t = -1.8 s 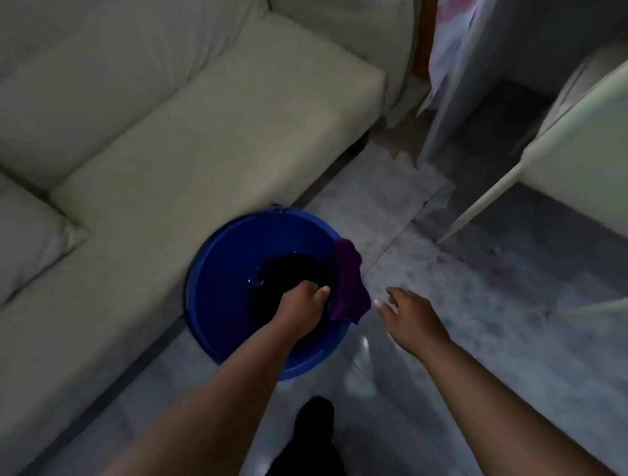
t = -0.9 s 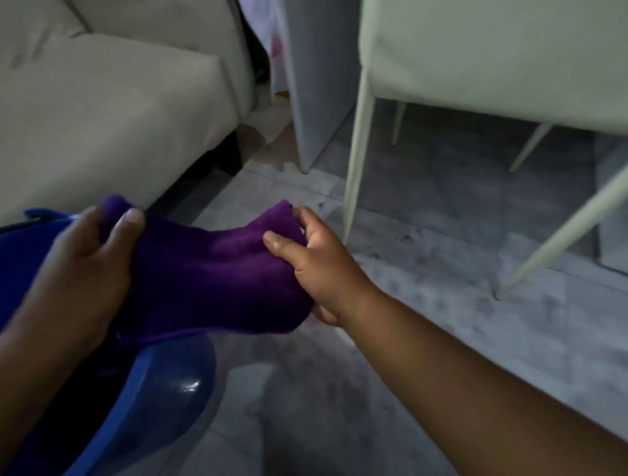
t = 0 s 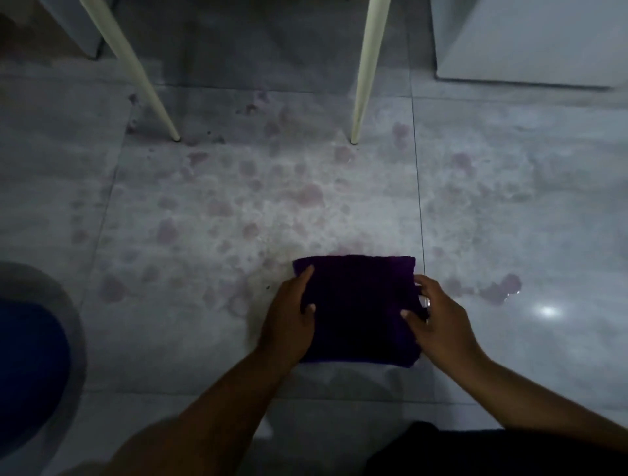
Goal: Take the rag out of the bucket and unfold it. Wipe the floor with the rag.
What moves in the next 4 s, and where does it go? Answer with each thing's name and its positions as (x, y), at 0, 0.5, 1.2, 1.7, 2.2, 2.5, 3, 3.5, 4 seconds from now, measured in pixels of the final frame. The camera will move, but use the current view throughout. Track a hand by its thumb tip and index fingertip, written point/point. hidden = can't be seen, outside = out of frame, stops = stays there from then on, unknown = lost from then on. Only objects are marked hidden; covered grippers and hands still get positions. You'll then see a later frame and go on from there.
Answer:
purple rag: (358, 309) (368, 324) (347, 273) (521, 268) (405, 286) (504, 221) (390, 211) (349, 199) (244, 384)
left hand: (310, 302)/(311, 263) (307, 330)/(296, 295) (303, 314)/(292, 279) (331, 298)/(319, 264) (338, 269)/(322, 235) (339, 275)/(324, 241) (324, 264)/(307, 231) (262, 286)/(241, 258) (206, 252)/(183, 229)
right hand: (402, 313)/(410, 277) (349, 355)/(332, 314) (315, 298)/(308, 257) (485, 268)/(492, 239) (379, 308)/(372, 267) (472, 222)/(479, 195) (357, 221)/(362, 191) (321, 214)/(319, 179) (240, 419)/(205, 386)

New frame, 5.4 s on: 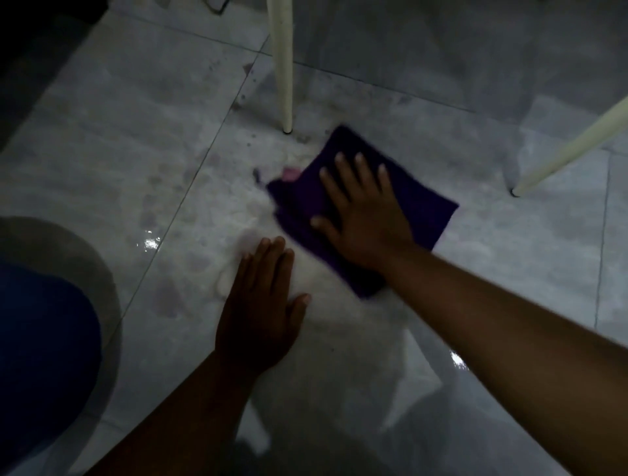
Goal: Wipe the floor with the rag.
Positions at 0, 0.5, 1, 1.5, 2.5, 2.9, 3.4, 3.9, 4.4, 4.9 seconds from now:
purple rag: (361, 211) (443, 132) (358, 139) (322, 288) (214, 206) (254, 285) (211, 159) (225, 89) (233, 106) (220, 218)
left hand: (303, 291)/(285, 251) (304, 293)/(287, 251) (304, 288)/(286, 247) (296, 261)/(275, 230) (265, 205)/(215, 166) (301, 295)/(260, 238) (260, 158)/(220, 113) (273, 91)/(238, 54) (278, 108)/(245, 74) (274, 219)/(227, 176)
right hand: (316, 218)/(328, 173) (407, 113)/(435, 84) (309, 151)/(307, 120) (319, 265)/(298, 229) (368, 281)/(390, 226) (370, 282)/(391, 229) (365, 283)/(388, 229) (361, 280)/(387, 226) (365, 283)/(388, 225) (368, 277)/(390, 222)

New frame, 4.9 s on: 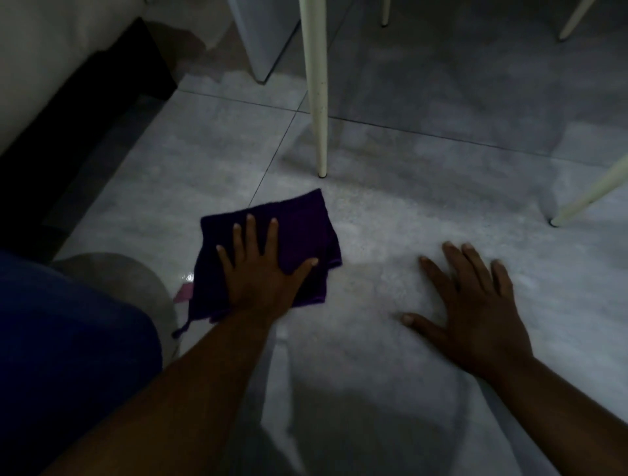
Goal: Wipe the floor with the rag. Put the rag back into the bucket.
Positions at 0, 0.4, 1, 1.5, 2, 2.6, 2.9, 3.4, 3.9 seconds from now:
purple rag: (265, 257) (347, 362) (422, 360) (391, 273) (625, 416) (422, 341) (426, 342) (411, 282) outside
left hand: (313, 257)/(271, 219) (412, 379)/(360, 318) (321, 321)/(309, 287) (325, 321)/(298, 277) (331, 327)/(304, 286) (361, 324)/(334, 300) (386, 318)/(359, 314) (341, 242)/(338, 211) unknown
right hand: (406, 313)/(425, 258) (429, 287)/(437, 254) (401, 391)/(387, 331) (352, 285)/(359, 242) (597, 437)/(573, 361) (408, 355)/(410, 306) (460, 332)/(500, 321) (465, 248)/(470, 225) unknown

